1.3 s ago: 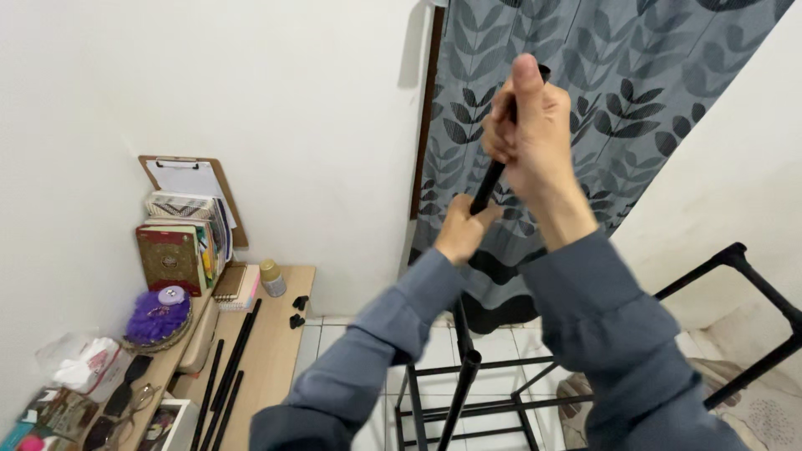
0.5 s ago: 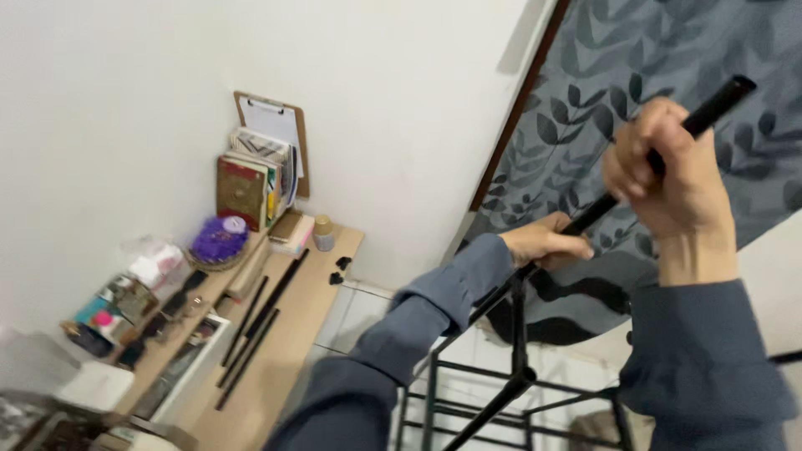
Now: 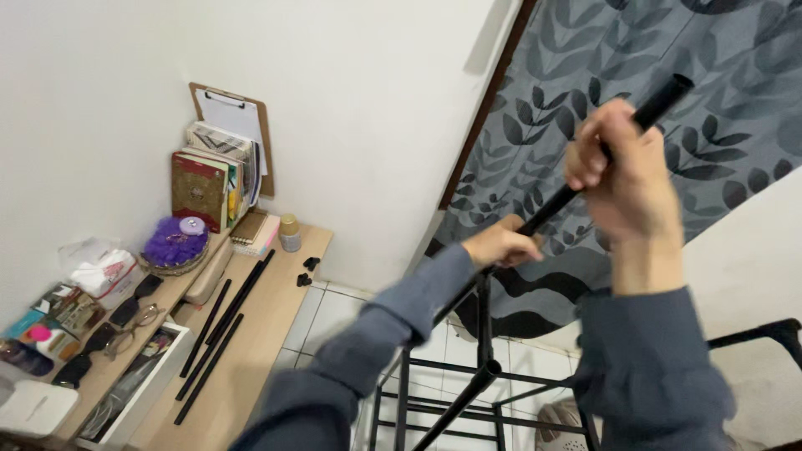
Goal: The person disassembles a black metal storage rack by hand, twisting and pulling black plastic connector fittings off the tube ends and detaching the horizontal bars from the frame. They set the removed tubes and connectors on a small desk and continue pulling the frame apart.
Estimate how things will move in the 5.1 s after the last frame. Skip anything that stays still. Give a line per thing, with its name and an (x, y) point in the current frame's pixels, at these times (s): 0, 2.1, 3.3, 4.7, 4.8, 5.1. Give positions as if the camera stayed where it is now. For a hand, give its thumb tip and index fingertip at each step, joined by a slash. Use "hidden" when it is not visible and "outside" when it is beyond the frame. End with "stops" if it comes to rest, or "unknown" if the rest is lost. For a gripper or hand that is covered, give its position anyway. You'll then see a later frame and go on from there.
short black metal tube: (209, 368) (209, 368) (259, 304) (259, 270) stops
short black metal tube: (233, 307) (233, 307) (233, 307) (256, 293) (262, 293) (255, 269)
left hand: (547, 249)/(526, 251) (341, 287)/(327, 234) (261, 349)/(255, 341) (262, 322)/(262, 306) (262, 323)/(263, 308) (256, 315)/(252, 305)

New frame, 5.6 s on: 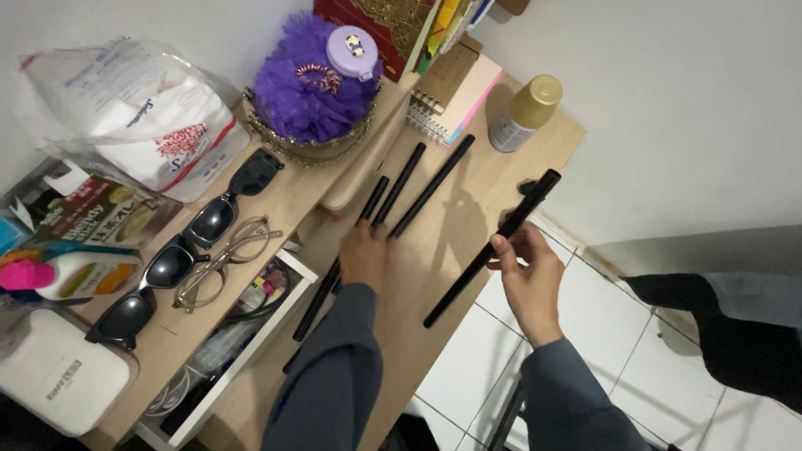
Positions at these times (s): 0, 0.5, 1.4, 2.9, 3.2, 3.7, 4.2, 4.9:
short black metal tube: (491, 251) (498, 229) (441, 263) (547, 251) (629, 277) hidden hidden hidden
short black metal tube: (386, 207) (398, 191) (398, 191) (398, 191) (398, 191) hidden hidden hidden
long black metal tube: (403, 224) (450, 167) (419, 202) (382, 293) (396, 303) hidden hidden hidden
left hand: (383, 249)/(377, 233) (393, 245)/(389, 225) (415, 259)/(418, 225) (347, 341)/(345, 318) (397, 341)/(377, 293) unknown
right hand: (494, 237)/(504, 220) (497, 228)/(499, 209) (453, 270)/(445, 240) (535, 252)/(540, 235) (613, 266)/(617, 255) unknown

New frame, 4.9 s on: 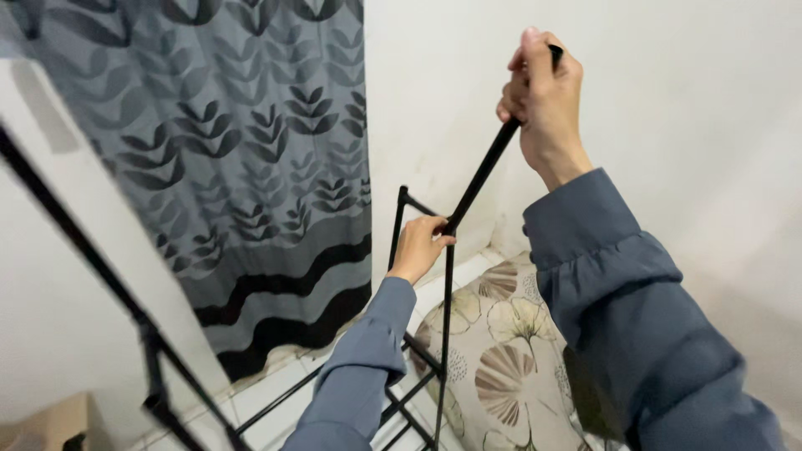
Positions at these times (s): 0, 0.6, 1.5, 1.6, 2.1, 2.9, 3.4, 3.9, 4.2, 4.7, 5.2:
black metal rack frame: (401, 395) (392, 339) (394, 331) (393, 327) (392, 333) (390, 285) (391, 277) (382, 253) (384, 253) (386, 256) (393, 279)
short black metal tube: (499, 148) (443, 94) (449, 93) (443, 95) (440, 94) (438, 104) (438, 105) (428, 103) (425, 112) (438, 103) (432, 117)
left hand: (452, 239)/(445, 225) (413, 187)/(403, 180) (421, 195)/(410, 189) (420, 196)/(410, 189) (413, 202)/(410, 196) (409, 206)/(404, 200) (410, 207)/(405, 201) (397, 205)/(391, 197) (395, 205)/(392, 200) (396, 197)/(395, 190) (394, 200)/(388, 193)
right hand: (537, 36)/(523, 69) (432, 67)/(432, 53) (446, 69)/(437, 55) (437, 73)/(433, 62) (436, 46)/(429, 35) (438, 57)/(426, 44) (439, 54)/(425, 41) (425, 52)/(414, 41) (416, 59)/(418, 50) (433, 46)/(428, 34) (426, 55)/(424, 42)

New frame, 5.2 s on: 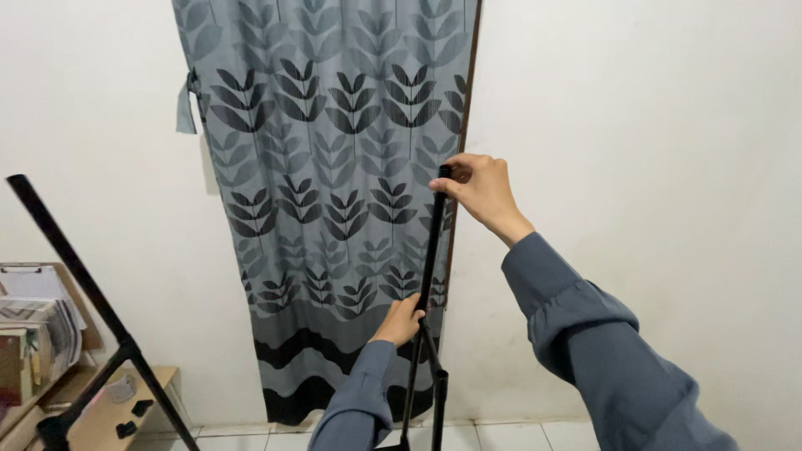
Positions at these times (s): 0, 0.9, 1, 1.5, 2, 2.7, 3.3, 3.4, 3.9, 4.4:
black metal rack frame: (411, 395) (395, 410) (393, 416) (391, 418) (379, 422) (408, 424) stops
short black metal tube: (432, 244) (426, 241) (426, 246) (424, 245) (424, 249) (450, 246) (462, 234) (460, 235) (455, 234) (458, 229)
left hand: (423, 311)/(422, 300) (431, 312)/(430, 302) (434, 314)/(432, 304) (435, 313)/(434, 307) (441, 318)/(441, 308) (468, 276)/(451, 282) (483, 243)/(466, 251) (481, 244)/(464, 248) (476, 232)/(468, 248) (479, 226)/(468, 242)
right hand: (433, 183)/(441, 169) (441, 185)/(439, 177) (442, 185)/(450, 181) (437, 186)/(438, 177) (440, 192)/(435, 179) (462, 187)/(446, 171) (472, 182)/(466, 168) (476, 179)/(466, 166) (452, 183)/(460, 173) (455, 182)/(473, 176)

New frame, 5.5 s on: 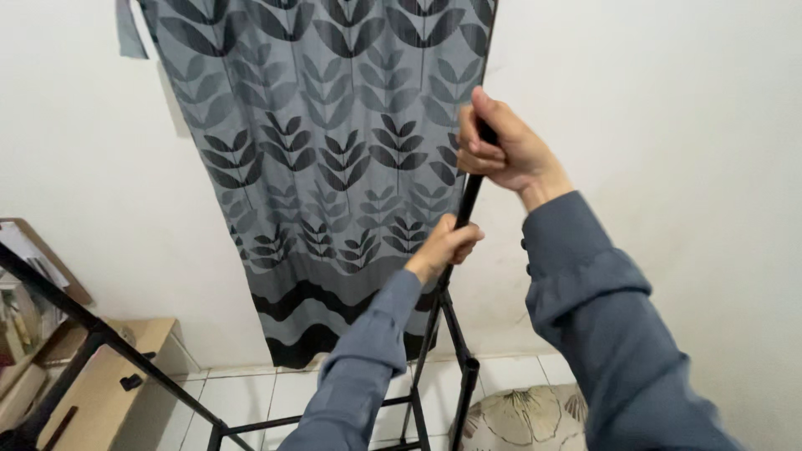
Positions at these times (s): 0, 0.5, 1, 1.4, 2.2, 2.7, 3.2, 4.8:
black metal rack frame: (407, 401) (407, 401) (407, 401) (407, 401) (305, 435) (276, 442) (280, 434) (9, 368)
short black metal tube: (44, 286) (44, 286) (44, 286) (44, 286) (4, 248) (103, 207) (41, 239) outside
short black metal tube: (466, 203) (464, 198) (464, 191) (456, 196) (488, 204) (488, 204) (488, 213) hidden
left hand: (478, 229)/(461, 243) (476, 224)/(461, 239) (472, 217)/(461, 224) (468, 229)/(454, 234) (160, 313)/(133, 301) (126, 273)/(95, 247) (97, 258)/(82, 287) (13, 402)/outside
right hand: (477, 85)/(476, 139) (466, 97)/(459, 146) (460, 103)/(455, 149) (451, 117)/(455, 165) (446, 279)/(458, 253) (440, 278)/(479, 239) (468, 219)/(473, 246) outside

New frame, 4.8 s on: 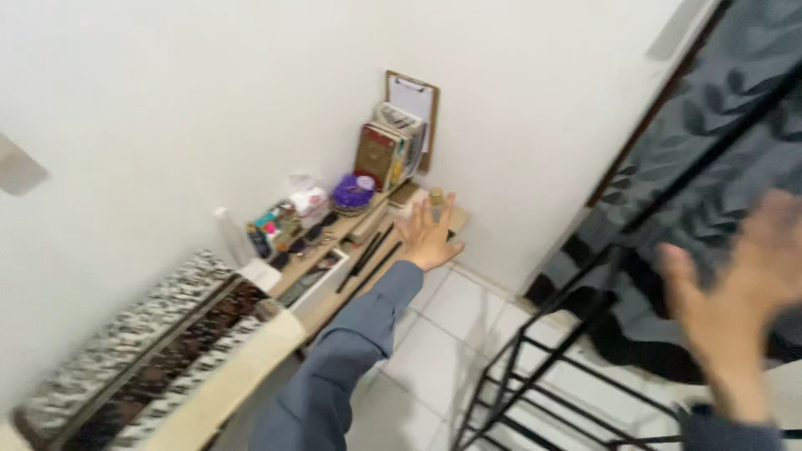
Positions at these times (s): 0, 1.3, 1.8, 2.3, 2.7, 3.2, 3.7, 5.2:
short black metal tube: (370, 251) (370, 251) (385, 239) (404, 240) (411, 249) (402, 194) (389, 183) (423, 231)
long black metal tube: (370, 276) (370, 276) (370, 276) (370, 276) (381, 269) (377, 189) (383, 185) (381, 302)
left hand: (463, 249)/(450, 193) (373, 293)/(371, 281) (373, 289)/(371, 276) (371, 290)/(365, 283) (376, 293)/(376, 285) (380, 211)/(382, 200) (390, 201)/(392, 191) (372, 323)/(371, 320)
right hand: (671, 257)/(774, 208) (382, 259)/(380, 255) (381, 255)/(382, 251) (413, 243)/(411, 242) (422, 253)/(419, 251) (408, 210)/(411, 204) (396, 193)/(399, 185) (436, 232)/(434, 231)

